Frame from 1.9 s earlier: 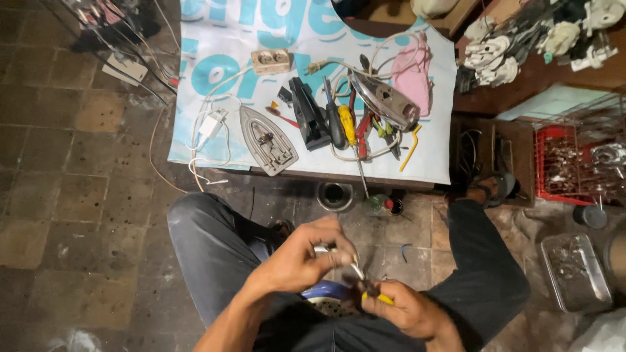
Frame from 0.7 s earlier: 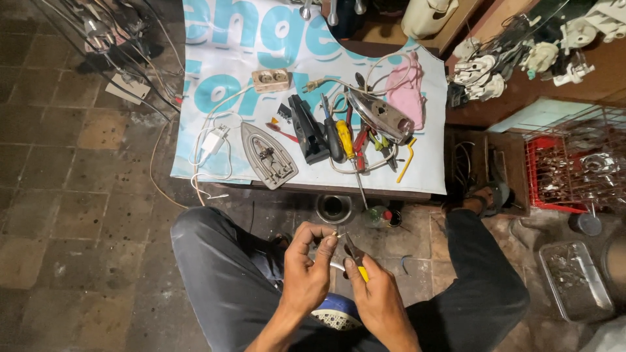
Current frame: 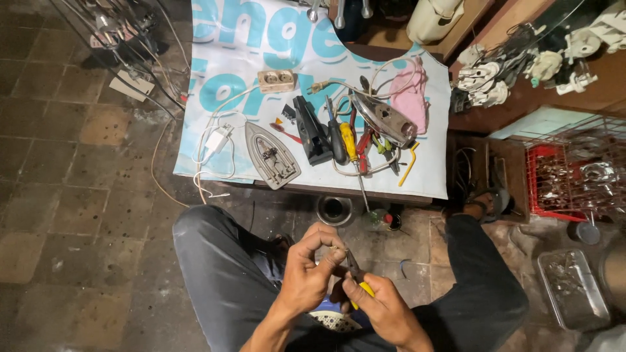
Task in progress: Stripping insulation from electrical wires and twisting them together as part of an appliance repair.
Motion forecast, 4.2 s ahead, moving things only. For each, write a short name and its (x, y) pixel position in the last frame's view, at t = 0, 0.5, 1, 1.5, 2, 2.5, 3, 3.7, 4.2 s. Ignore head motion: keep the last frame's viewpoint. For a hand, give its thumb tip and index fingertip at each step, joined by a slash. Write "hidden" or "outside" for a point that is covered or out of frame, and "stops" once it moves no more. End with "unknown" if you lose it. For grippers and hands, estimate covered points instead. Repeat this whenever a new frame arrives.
yellow-handled pliers: (360, 280) (360, 284) (363, 291) (367, 290) (367, 296) (367, 292) (371, 284) (378, 296) (381, 301)
white cord with yellowish wire ends: (338, 270) (342, 271) (339, 271) (342, 271) (340, 275) (346, 274) (349, 273) (355, 283) (354, 288)
left hand: (344, 254)/(344, 256) (344, 263)/(343, 263) (348, 269)/(346, 272) (346, 271)/(346, 272) (347, 277)/(344, 281) (351, 274)/(350, 274) (351, 270)/(349, 269) (357, 282)/(352, 282) (353, 288)/(355, 290)
right hand: (347, 284)/(338, 299) (351, 293)/(339, 305) (364, 300)/(338, 304) (360, 296)/(348, 304) (363, 305)/(336, 304) (360, 302)/(348, 301) (359, 290)/(352, 260) (360, 297)/(351, 287) (363, 302)/(354, 281)

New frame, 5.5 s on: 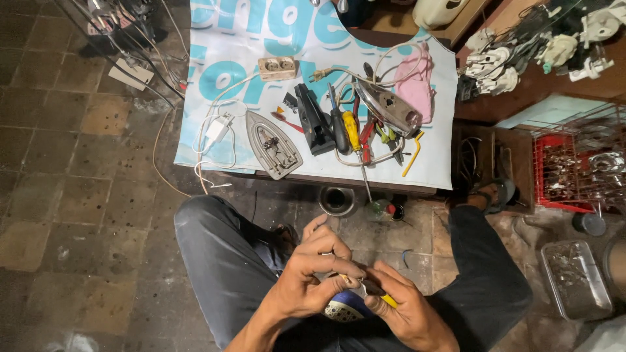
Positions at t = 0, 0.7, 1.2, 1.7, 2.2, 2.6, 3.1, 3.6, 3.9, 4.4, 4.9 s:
yellow-handled pliers: (381, 294) (382, 292) (381, 291) (380, 291) (375, 286) (368, 281) (394, 203) (400, 156) (390, 161) stops
white cord with yellowish wire ends: (354, 283) (356, 283) (355, 283) (354, 281) (347, 276) (345, 273) (312, 255) (305, 244) (300, 240) (308, 243) (317, 253)
left hand: (354, 281)/(357, 281) (354, 277)/(359, 282) (355, 280)/(358, 280) (355, 279)/(355, 278) (346, 272)/(348, 269) (343, 267)/(345, 264) (289, 214)/(292, 210) (280, 207)/(284, 200) (284, 202)/(284, 197) (309, 219)/(307, 206) (312, 229)/(311, 217)
right hand: (364, 297)/(352, 281) (364, 296)/(360, 272) (366, 296)/(362, 271) (370, 295)/(364, 269) (364, 287)/(359, 260) (355, 281)/(351, 273) (390, 209)/(395, 208) (394, 160)/(406, 161) (384, 169)/(397, 163) (343, 214)/(347, 197) (324, 237)/(323, 232)

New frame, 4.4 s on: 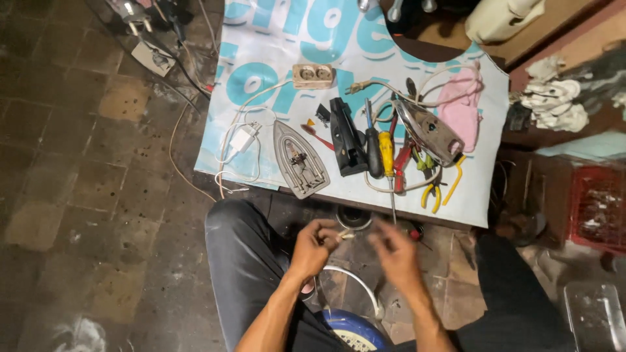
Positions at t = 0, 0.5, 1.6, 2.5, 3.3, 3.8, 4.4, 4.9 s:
white cord with yellowish wire ends: (335, 268) (345, 282) (339, 281) (338, 282) (334, 281) (335, 288) (339, 283) (332, 280)
left hand: (337, 242)/(335, 226) (343, 257)/(341, 242) (338, 255)/(337, 246) (335, 255)/(333, 238) (332, 256)/(335, 242) (319, 243)/(323, 243) (325, 246)/(326, 246) (297, 224)/(300, 222)
right hand: (375, 241)/(381, 221) (352, 263)/(351, 257) (350, 260)/(345, 265) (346, 263)/(342, 264) (348, 259)/(345, 262) (336, 258)/(333, 262) (340, 257)/(337, 262) (348, 197)/(357, 188)

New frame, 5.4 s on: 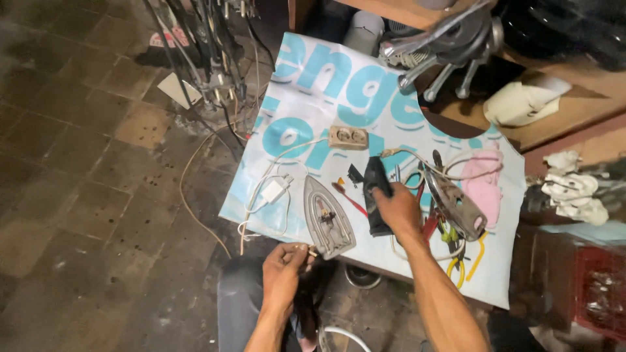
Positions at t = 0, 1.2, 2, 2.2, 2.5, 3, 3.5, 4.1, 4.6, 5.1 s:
white cord with yellowish wire ends: (335, 330) (340, 304) (342, 303) (340, 301) (341, 301) (341, 303) (341, 307) (338, 304) (340, 312) outside
black plastic iron handle: (378, 196) (416, 181) stops
left hand: (303, 249)/(305, 249) (306, 246)/(310, 245) (310, 246)/(313, 245) (310, 244)/(313, 243) (312, 242)/(315, 241) (327, 244)/(335, 245) (318, 241)/(327, 250) (317, 240)/(327, 245) (325, 241)/(332, 245) (368, 305)/(371, 308)
right hand: (379, 190)/(388, 190) (370, 191)/(367, 188) (372, 188)/(368, 187) (376, 190)/(369, 185) (371, 188)/(370, 188) (338, 241)/(340, 240) (336, 247)/(327, 241) (357, 185)/(359, 186) (367, 222)/(369, 216) (373, 311)/(373, 307)

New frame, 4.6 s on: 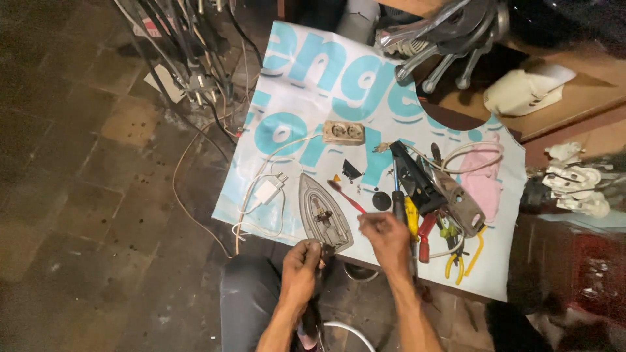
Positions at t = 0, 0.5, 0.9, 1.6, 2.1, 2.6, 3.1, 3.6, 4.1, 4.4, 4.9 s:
white cord with yellowish wire ends: (334, 324) outside outside outside outside outside outside outside outside outside outside
left hand: (317, 248)/(325, 252) (363, 319)/(367, 322) outside outside (356, 347)/(367, 337) outside/(358, 329) outside/(368, 350) outside outside outside outside
right hand: (362, 227)/(364, 220) (368, 324)/(369, 320) outside outside outside/(396, 346) outside outside outside outside outside outside

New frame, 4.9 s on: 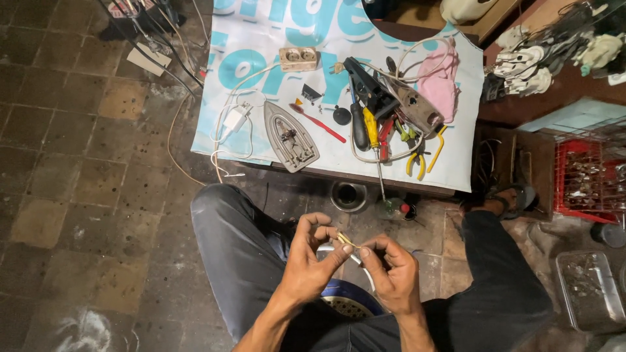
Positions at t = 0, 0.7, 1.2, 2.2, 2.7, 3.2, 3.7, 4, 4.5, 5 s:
left hand: (349, 252)/(332, 222) (348, 254)/(331, 229) (348, 252)/(330, 231) (350, 256)/(331, 233) (350, 256)/(333, 234) (349, 254)/(331, 237) (349, 253)/(335, 238) (349, 254)/(331, 239) (336, 237)/(342, 234) (342, 241)/(347, 238)

